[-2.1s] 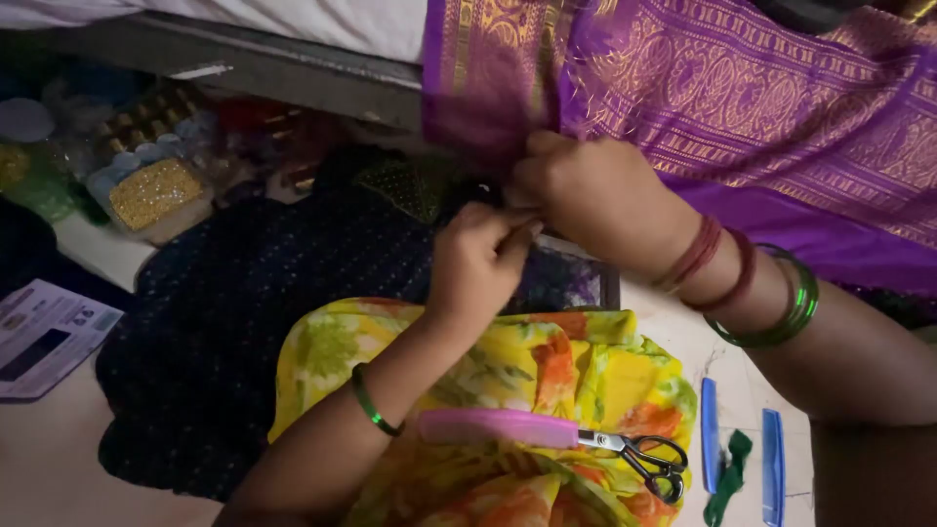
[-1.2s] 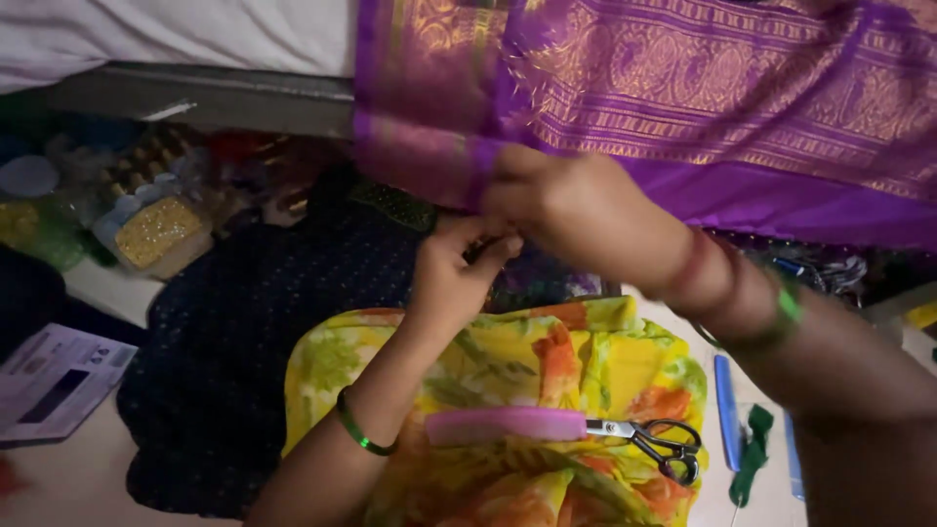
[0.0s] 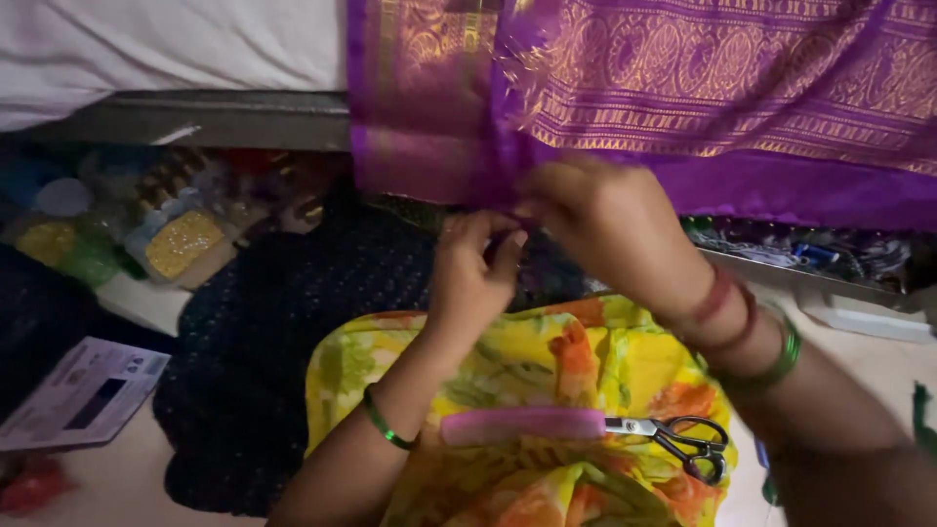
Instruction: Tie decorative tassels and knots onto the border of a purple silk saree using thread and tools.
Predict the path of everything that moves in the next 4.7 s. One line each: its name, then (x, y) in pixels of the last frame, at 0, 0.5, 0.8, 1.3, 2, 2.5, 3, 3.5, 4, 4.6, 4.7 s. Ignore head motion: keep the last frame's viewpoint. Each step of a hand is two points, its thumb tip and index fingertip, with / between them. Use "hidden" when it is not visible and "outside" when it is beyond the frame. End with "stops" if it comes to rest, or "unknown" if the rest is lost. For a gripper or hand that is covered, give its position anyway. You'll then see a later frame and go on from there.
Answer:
purple silk saree: (630, 95) (638, 106) (636, 110) (630, 111) (630, 114) (630, 111) (622, 112) (636, 113) (625, 112) (636, 114) (631, 117)
purple thread bundle with needle: hidden hidden (511, 293) hidden hidden hidden hidden (538, 273) stops
gold thread piece: hidden (532, 227) (535, 231) (541, 227) (511, 226) (539, 240) (537, 240) (544, 234) (538, 228) (528, 222) (526, 221)
left hand: (518, 237)/(509, 230) (537, 241)/(523, 232) (538, 242)/(530, 234) (541, 246)/(534, 241) (513, 245)/(515, 242) (531, 252)/(526, 252) (540, 271)/(537, 258) (524, 239)/(525, 235) (510, 228)/(506, 236) (537, 240)/(531, 236) (525, 243)/(522, 236)
right hand: (525, 222)/(516, 200) (549, 230)/(545, 236) (550, 232)/(545, 237) (550, 231)/(558, 225) (551, 259)/(522, 231) (557, 250)/(557, 233) (547, 257)/(542, 253) (566, 248)/(566, 234) (581, 249)/(561, 234) (570, 232)/(560, 200) (553, 244)/(556, 203)

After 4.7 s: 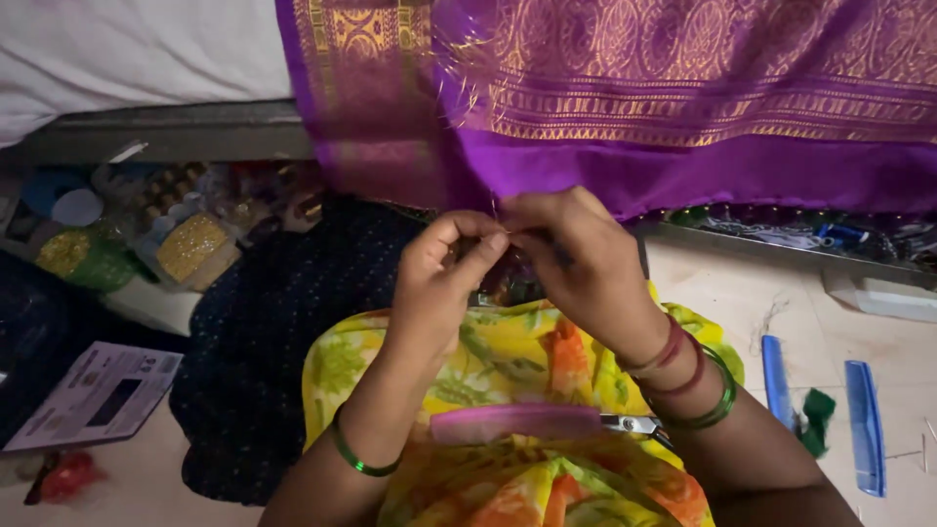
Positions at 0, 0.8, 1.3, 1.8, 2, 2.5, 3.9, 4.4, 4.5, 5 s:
purple silk saree: (600, 100) (598, 95) (591, 107) (580, 106) (591, 109) (613, 113) (598, 107) (607, 101) stops
black-handled scissors: (637, 425) (637, 425) (637, 425) (637, 425) (637, 425) (716, 459) (670, 317) (623, 268) (615, 264) (603, 257)
purple thread bundle with needle: (510, 271) (510, 271) (510, 271) (510, 271) (510, 271) (510, 271) (489, 248) (497, 274) stops
gold thread piece: (498, 217) (529, 243) (509, 246) (502, 238) (498, 240) (496, 231) hidden hidden hidden hidden
left hand: (501, 239)/(498, 232) (523, 256)/(515, 244) (481, 222)/(470, 227) (498, 269)/(499, 260) (487, 266)/(484, 258) (485, 256)/(480, 252) (501, 200)/(502, 186) (503, 228)/(517, 230) (504, 232)/(518, 235) (505, 233)/(519, 239)
right hand: (525, 241)/(521, 198) (539, 250)/(531, 243) (538, 232)/(556, 234) (539, 314)/(528, 299) (626, 412)/(621, 390) (723, 502)/(718, 483) (677, 374)/(711, 355) (652, 329)/(685, 286) (644, 323)/(669, 271) (632, 318)/(626, 236)

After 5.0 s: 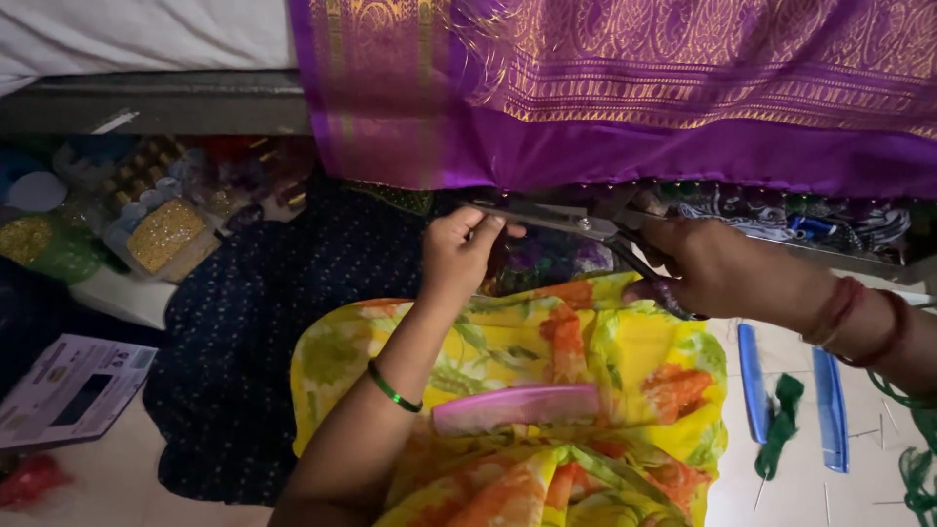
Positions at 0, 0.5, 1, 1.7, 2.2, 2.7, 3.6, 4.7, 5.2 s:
purple silk saree: (608, 88) (565, 116) (565, 116) (565, 116) (565, 116) (609, 97) (596, 110) (603, 118) (605, 116)
black-handled scissors: (597, 228) (619, 380) (585, 413) stops
purple thread bundle with needle: (495, 258) (444, 341) (440, 370) (501, 278) (623, 289) (574, 252) (492, 271) (508, 266) (472, 284)
left hand: (499, 216)/(512, 222) (449, 367)/(460, 381) (426, 402)/(438, 410) (511, 273)/(508, 271) (569, 331)/(553, 325) (531, 197)/(539, 202) (491, 237)/(499, 235) (491, 245)/(492, 239) (463, 208)/(488, 241)
right hand: (622, 298)/(617, 220) (670, 418)/(660, 395) (475, 337)/(451, 323) (695, 244)/(700, 221) (753, 229)/(754, 226) (605, 268)/(613, 258) (531, 253)/(529, 246) (536, 250)/(524, 230) (503, 270)/(496, 258)

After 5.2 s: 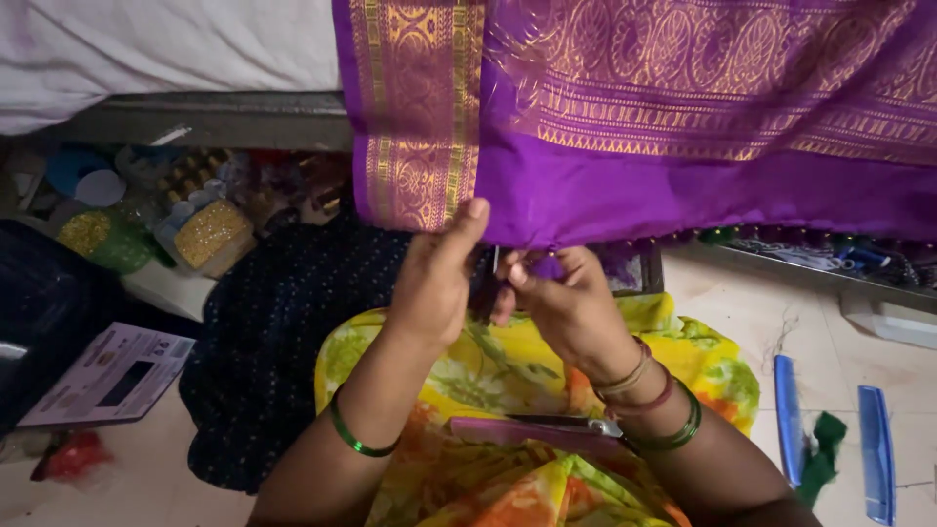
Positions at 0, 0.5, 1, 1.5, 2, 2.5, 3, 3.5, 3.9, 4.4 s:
purple silk saree: (630, 117) (612, 116) (602, 107) (594, 110) (592, 106) (589, 111) (587, 115) (595, 115) (582, 113) (588, 111)
purple thread bundle with needle: (485, 285) (496, 286) (489, 273) (502, 265) (501, 247) (587, 146) (610, 274) (495, 277) (497, 275) (513, 283)
left hand: (479, 208)/(503, 242) (507, 232)/(519, 244) (509, 234)/(522, 246) (508, 225)/(533, 223) (497, 220)/(524, 215) (493, 218)/(518, 230) (502, 254)/(511, 240) (498, 244)/(515, 246) (482, 257)/(477, 251) (505, 218)/(504, 233)
right hand: (517, 272)/(511, 260) (524, 255)/(516, 247) (540, 222)/(549, 219) (575, 199)/(588, 197) (578, 176)/(598, 175) (818, 35)/(767, 45) (907, 273)/(862, 251) (553, 303)/(517, 284) (523, 222)/(504, 243) (533, 264)/(500, 284)

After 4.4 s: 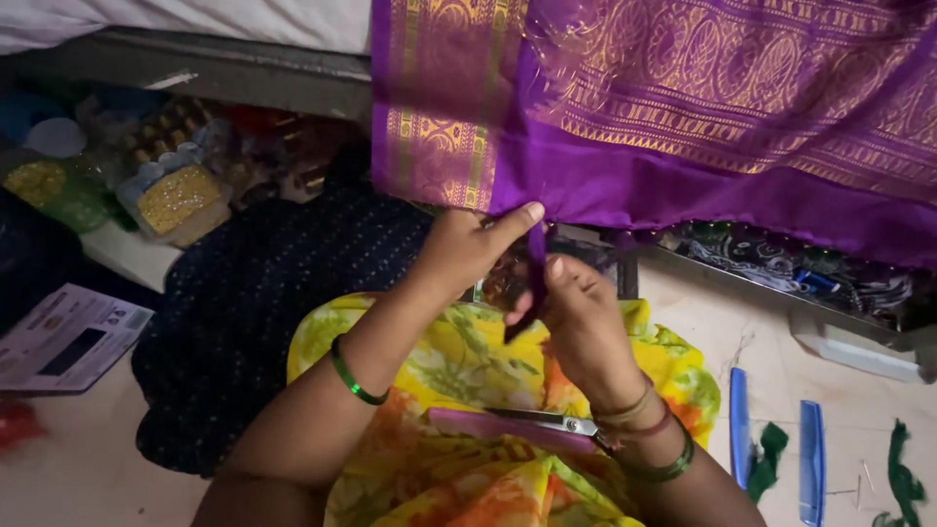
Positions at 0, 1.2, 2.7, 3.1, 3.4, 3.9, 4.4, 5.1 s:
purple silk saree: (651, 114) (650, 94) (641, 170) (665, 148) (671, 139) (667, 128) (666, 115) (661, 95)
pink comb: (509, 429) (509, 429) (504, 410) (523, 364) (632, 244) (635, 256) (620, 265) (504, 403)
purple thread bundle with needle: (534, 278) (523, 233) (520, 234) (526, 232) (523, 253) (525, 225) (513, 241) (511, 274)
left hand: (532, 214)/(527, 229) (516, 221)/(532, 226) (545, 182)/(551, 187) (556, 184)/(560, 197) (547, 183)/(548, 189) (540, 193)/(539, 206) (535, 186)/(538, 202) (525, 236)/(534, 242)
right hand: (558, 262)/(522, 278) (562, 197)/(525, 207) (479, 411)/(467, 371) (546, 382)/(531, 363) (623, 242)/(599, 210) (611, 279)/(597, 258) (613, 272)/(590, 244) (551, 194)/(531, 218)

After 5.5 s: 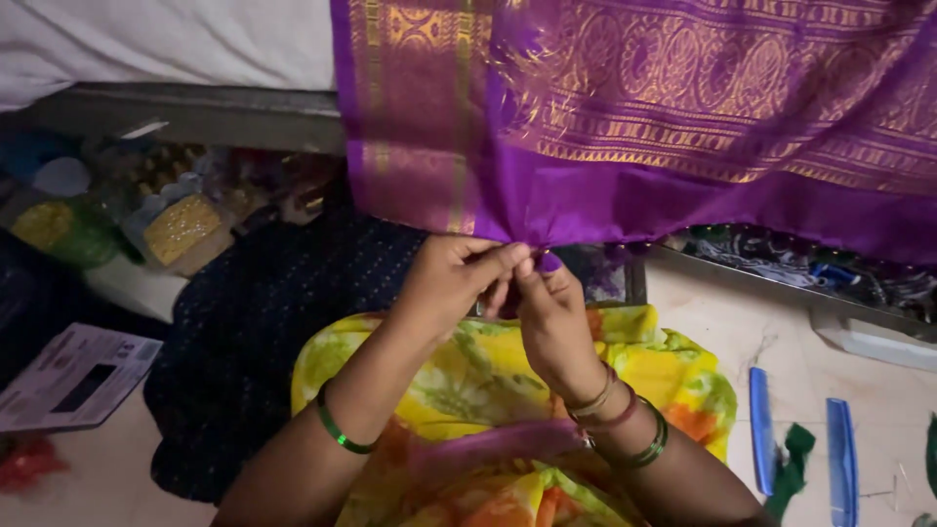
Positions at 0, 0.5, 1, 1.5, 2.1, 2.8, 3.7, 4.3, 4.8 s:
purple silk saree: (630, 120) (647, 111) (634, 104) (624, 134) (610, 140) (596, 152) (594, 155) (593, 157) (616, 161)
purple thread bundle with needle: (505, 293) (513, 282) (516, 284) (518, 276) (520, 301) (523, 271) (526, 283) (519, 271) (504, 264)
gold thread piece: hidden hidden hidden (581, 316) (542, 307) (498, 297) (520, 315) (569, 343) (599, 324)
left hand: (518, 250)/(522, 272) (520, 251)/(528, 247) (519, 248)/(525, 246) (505, 240)/(516, 247) (521, 251)/(536, 259) (510, 235)/(524, 243) (518, 239)/(534, 246) (508, 234)/(523, 240) (495, 221)/(507, 227)
right hand: (524, 261)/(503, 273) (687, 152)/(666, 181) (635, 117)/(642, 136) (648, 332)/(631, 325) (530, 325)/(508, 281) (584, 302)/(576, 291) (550, 338)/(555, 275) (635, 390)/(639, 352) (709, 360)/(719, 338)

